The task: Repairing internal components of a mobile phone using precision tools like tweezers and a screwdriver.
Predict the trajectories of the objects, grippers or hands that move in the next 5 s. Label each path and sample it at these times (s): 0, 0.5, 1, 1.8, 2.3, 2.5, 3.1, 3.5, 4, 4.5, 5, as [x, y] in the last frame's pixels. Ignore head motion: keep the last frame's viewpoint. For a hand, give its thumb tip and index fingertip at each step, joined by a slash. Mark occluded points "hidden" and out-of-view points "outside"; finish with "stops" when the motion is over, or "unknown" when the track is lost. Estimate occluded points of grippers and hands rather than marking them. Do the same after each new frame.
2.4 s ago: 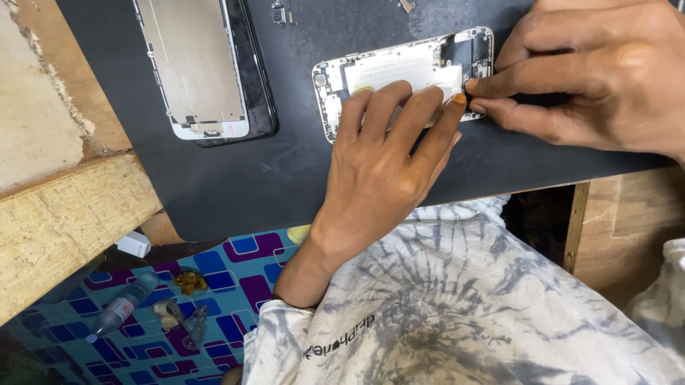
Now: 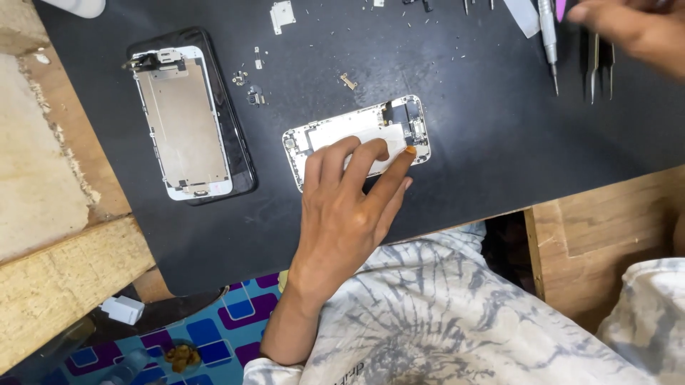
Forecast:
silver screwdriver with red cap: [548, 32] [585, 46] [523, 23] [479, 36] [485, 39] [484, 39] [483, 37] [489, 49] [492, 138] [484, 139] [483, 142]
right hand: [588, 8]/[620, 36] [569, 23]/[580, 33] outside/[509, 0] [483, 17]/[476, 28] [492, 13]/[486, 20] [493, 12]/[484, 21] [496, 8]/[484, 15] [505, 15]/[481, 44] [452, 165]/[450, 142] [460, 170]/[442, 144] [445, 166]/[451, 145]

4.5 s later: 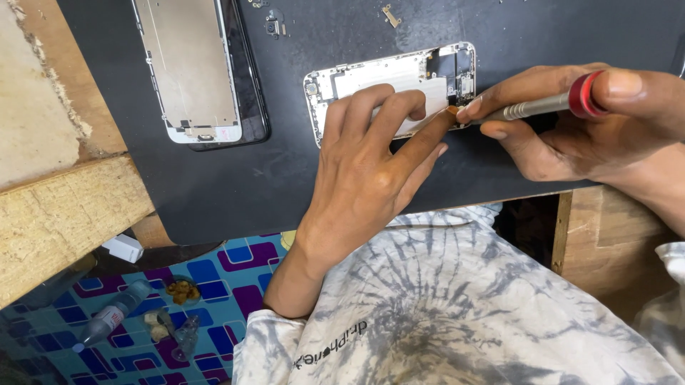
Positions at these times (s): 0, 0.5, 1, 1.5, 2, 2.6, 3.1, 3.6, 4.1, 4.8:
silver screwdriver with red cap: [541, 107] [539, 112] [521, 148] [518, 146] [522, 152] [515, 137] [525, 131] [527, 136] [528, 118] outside
right hand: [507, 142]/[491, 110] [489, 137]/[504, 112] [475, 159]/[487, 128] [472, 156]/[518, 158] [484, 140]/[498, 158] [479, 136]/[535, 162] [475, 129]/[567, 138] [467, 137]/[537, 145] [489, 132]/[579, 97] outside

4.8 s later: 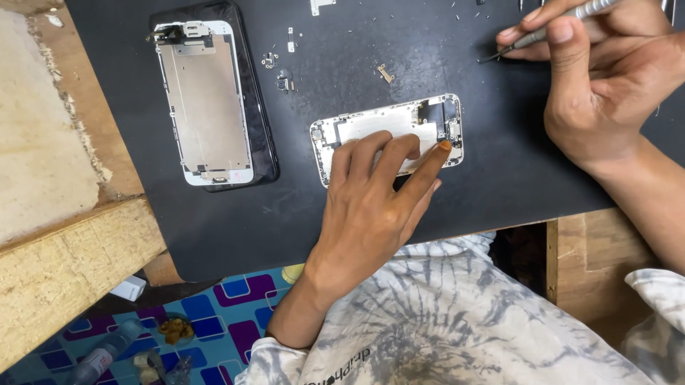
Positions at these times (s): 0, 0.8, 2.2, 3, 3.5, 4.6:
silver screwdriver with red cap: [557, 26] [540, 35] [568, 108] [536, 121] [528, 119] [498, 139]
right hand: [546, 13]/[540, 20] [556, 7]/[543, 14] [508, 117]/[640, 115] [479, 133]/[574, 113] [478, 132]/[574, 112] [465, 137]/[530, 143]

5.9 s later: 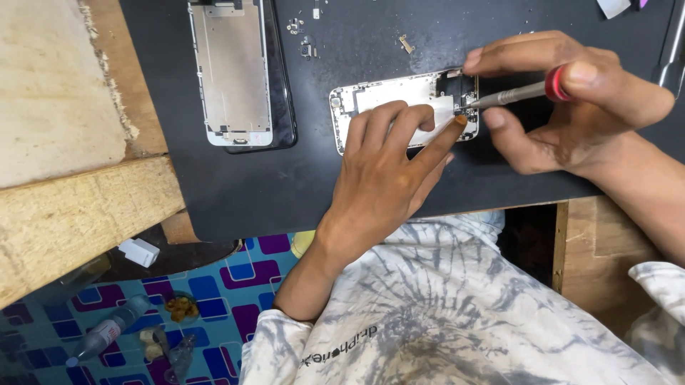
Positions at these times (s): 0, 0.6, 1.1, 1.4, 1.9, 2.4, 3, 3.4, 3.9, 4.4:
silver screwdriver with red cap: [521, 93] [578, 96] [679, 37] [653, 48] [657, 66] outside outside outside [656, 48] outside
small metal bracket: [407, 44] [407, 44] [407, 44] [407, 44] [407, 44] [407, 44] [449, 60] [449, 59] [464, 72] [482, 88]
left hand: [442, 152]/[458, 117] [446, 155]/[461, 130] [445, 168]/[424, 88] [431, 164]/[410, 94] [422, 159]/[421, 110] [450, 163]/[443, 78] [443, 65]/[438, 40] [442, 49]/[433, 43] [479, 111]/[480, 96] [473, 88]/[474, 78]
right hand: [486, 109]/[572, 88] [534, 86]/[652, 74] [637, 26]/outside [619, 35]/outside [620, 53]/outside outside outside [683, 37]/outside [682, 41]/outside [674, 31]/outside

